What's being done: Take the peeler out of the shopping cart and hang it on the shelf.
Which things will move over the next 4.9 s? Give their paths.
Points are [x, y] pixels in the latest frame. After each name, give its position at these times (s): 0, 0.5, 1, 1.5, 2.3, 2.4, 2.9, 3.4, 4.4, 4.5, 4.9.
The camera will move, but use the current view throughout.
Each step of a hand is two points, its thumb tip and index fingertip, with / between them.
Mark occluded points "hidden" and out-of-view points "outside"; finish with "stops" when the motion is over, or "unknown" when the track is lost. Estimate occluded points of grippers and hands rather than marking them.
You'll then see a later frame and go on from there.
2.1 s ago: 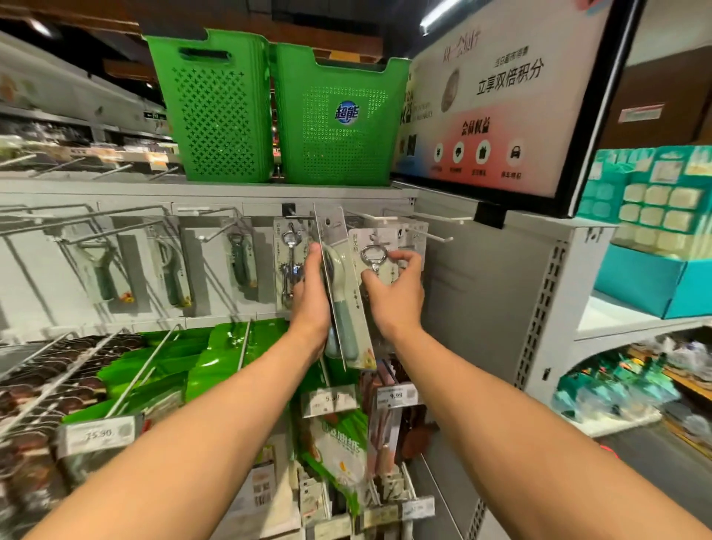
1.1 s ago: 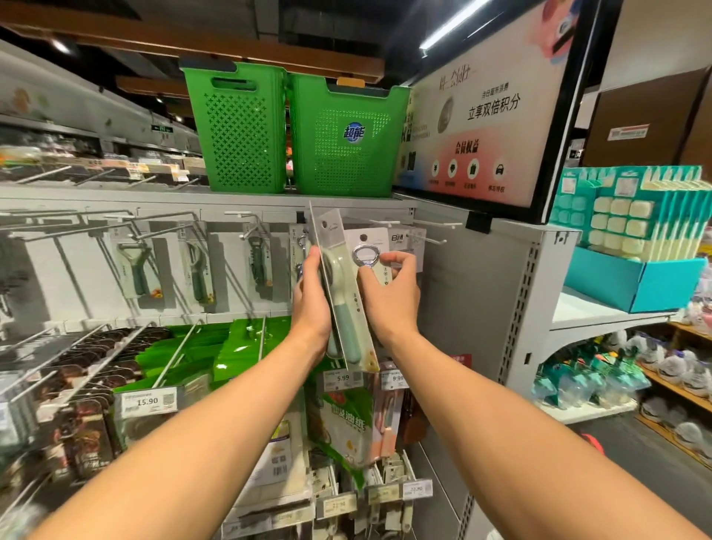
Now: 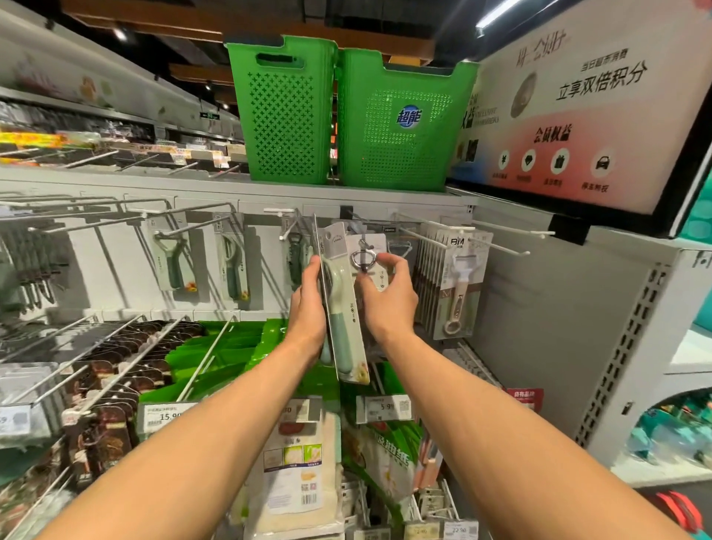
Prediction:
green-handled peeler packs: [342, 305] [336, 279] [337, 295] [337, 321] [131, 328] [124, 331] [162, 318] [177, 309] [208, 287] [211, 284] [224, 270]
packaged metal corkscrew: [365, 283] [356, 260] [347, 269] stops
left hand: [321, 256]/[350, 271] [318, 240]/[338, 253] [322, 246]/[327, 258] [308, 276]/[330, 292] [32, 275]/[99, 293] [21, 282]/[87, 296] [97, 267]/[135, 286] [168, 279]/[168, 287] [179, 265]/[182, 256] [188, 261]/[190, 255] [206, 247]/[209, 244]
right hand: [368, 274]/[380, 257] [355, 260]/[362, 244] [344, 260]/[344, 267] [370, 297]/[364, 297] [168, 283]/[158, 284] [160, 286]/[153, 290] [190, 278]/[184, 281] [199, 277]/[199, 275] [214, 255]/[221, 253] [224, 259]/[224, 255] [231, 243]/[231, 245]

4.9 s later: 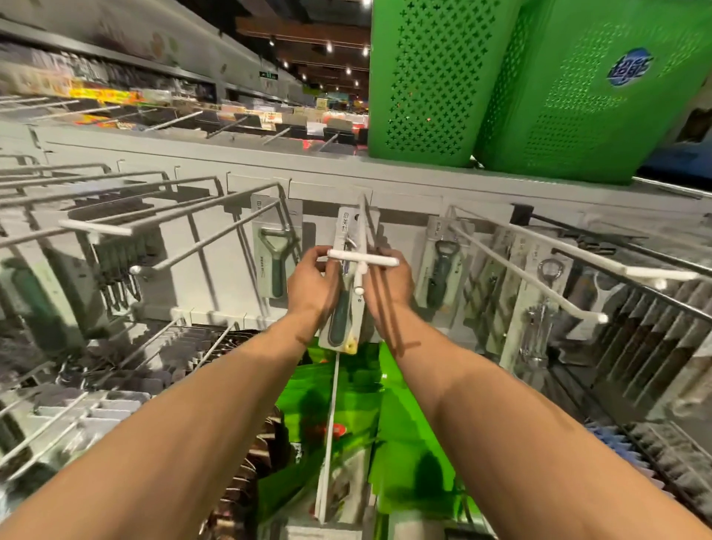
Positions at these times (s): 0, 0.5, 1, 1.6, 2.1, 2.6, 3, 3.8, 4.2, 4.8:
left hand: [333, 256]/[333, 249] [354, 298]/[354, 294] outside outside outside outside outside outside outside outside
right hand: [367, 253]/[366, 255] [413, 299]/[411, 298] outside unknown

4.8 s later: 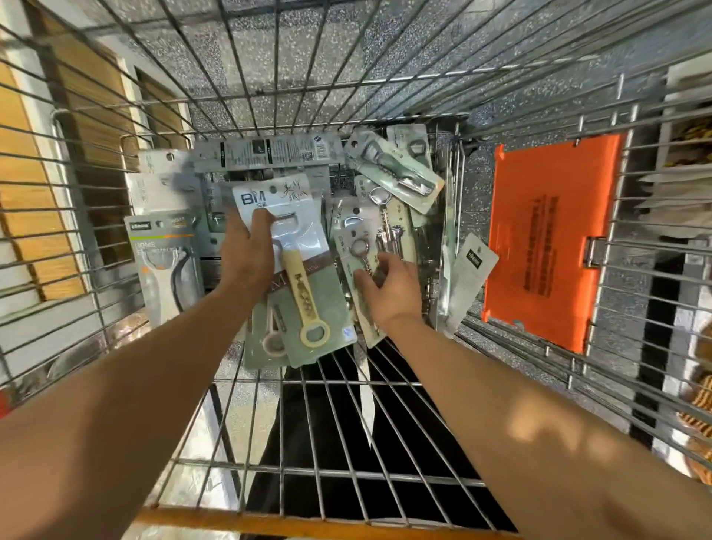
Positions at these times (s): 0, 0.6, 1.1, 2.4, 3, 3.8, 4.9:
BM peeler packs: [291, 271] [279, 272] [195, 311] hidden hidden hidden hidden
packaged metal corkscrew: [360, 265] [370, 253] [350, 242] hidden hidden hidden hidden
left hand: [265, 212]/[260, 210] [238, 199]/[255, 214] [171, 172]/[222, 194] unknown
right hand: [359, 269]/[380, 254] [353, 244]/[393, 226] [362, 202]/[381, 189] unknown

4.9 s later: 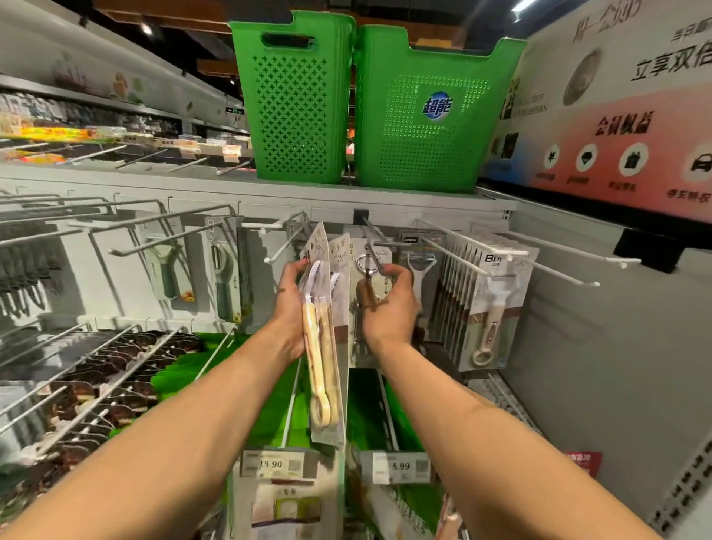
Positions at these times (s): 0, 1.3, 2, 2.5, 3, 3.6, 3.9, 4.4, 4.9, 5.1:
BM peeler packs: [324, 334] [379, 419] [573, 438] [567, 407] [535, 387] [563, 388] [567, 375] [553, 347] [530, 339] [517, 328]
left hand: [311, 262]/[338, 281] [326, 318]/[356, 324] [519, 322]/[541, 335] [517, 304]/[539, 322] [501, 292]/[514, 302] [556, 283]/[562, 302] [544, 286]/[544, 308] [518, 299]/[507, 286] [502, 286]/[490, 285] [492, 278]/[476, 280]
right hand: [371, 293]/[385, 268] [442, 331]/[426, 351] [675, 350]/[650, 332] [627, 321]/[640, 303] [583, 307]/[586, 292] [619, 313]/[585, 317] [627, 295]/[582, 305] [588, 309]/[594, 298] [564, 294]/[556, 292] [545, 288]/[541, 287]

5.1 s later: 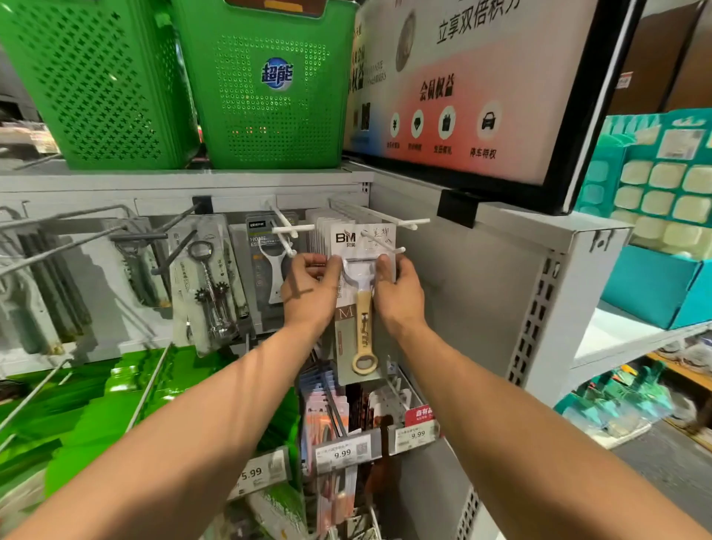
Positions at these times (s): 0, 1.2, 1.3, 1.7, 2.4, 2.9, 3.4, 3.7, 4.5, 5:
BM peeler packs: [364, 302] [366, 285] stops
left hand: [335, 255]/[323, 260] outside outside outside outside outside outside outside outside outside
right hand: [384, 257]/[385, 256] outside outside outside outside outside outside outside outside outside

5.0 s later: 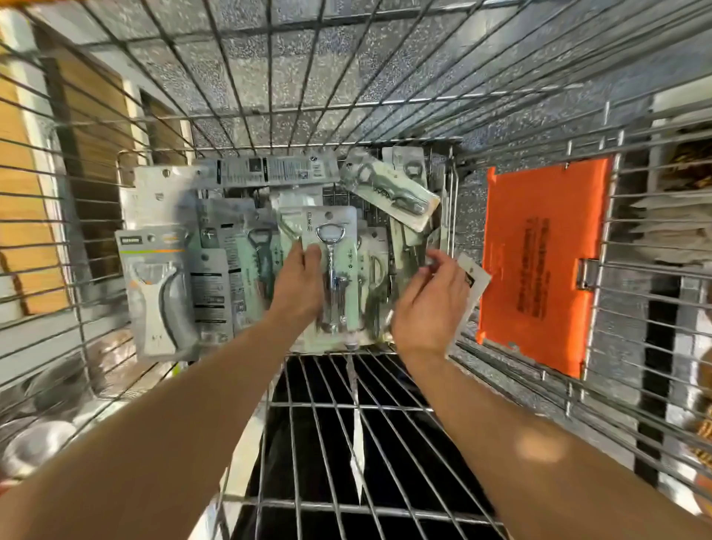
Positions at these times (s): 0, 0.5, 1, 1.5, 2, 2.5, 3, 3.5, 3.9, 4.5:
bunch of corkscrew packs: [332, 276] [330, 281] [300, 253] [139, 272] hidden hidden hidden hidden hidden hidden
white peeler on grey card: [414, 278] [411, 285] [356, 263] [45, 436] hidden hidden hidden hidden hidden hidden
left hand: [313, 242]/[304, 243] [316, 244]/[309, 250] [235, 224]/[260, 234] outside unknown
right hand: [425, 270]/[428, 254] [402, 294]/[416, 296] [339, 267]/[372, 271] outside/[145, 326] unknown

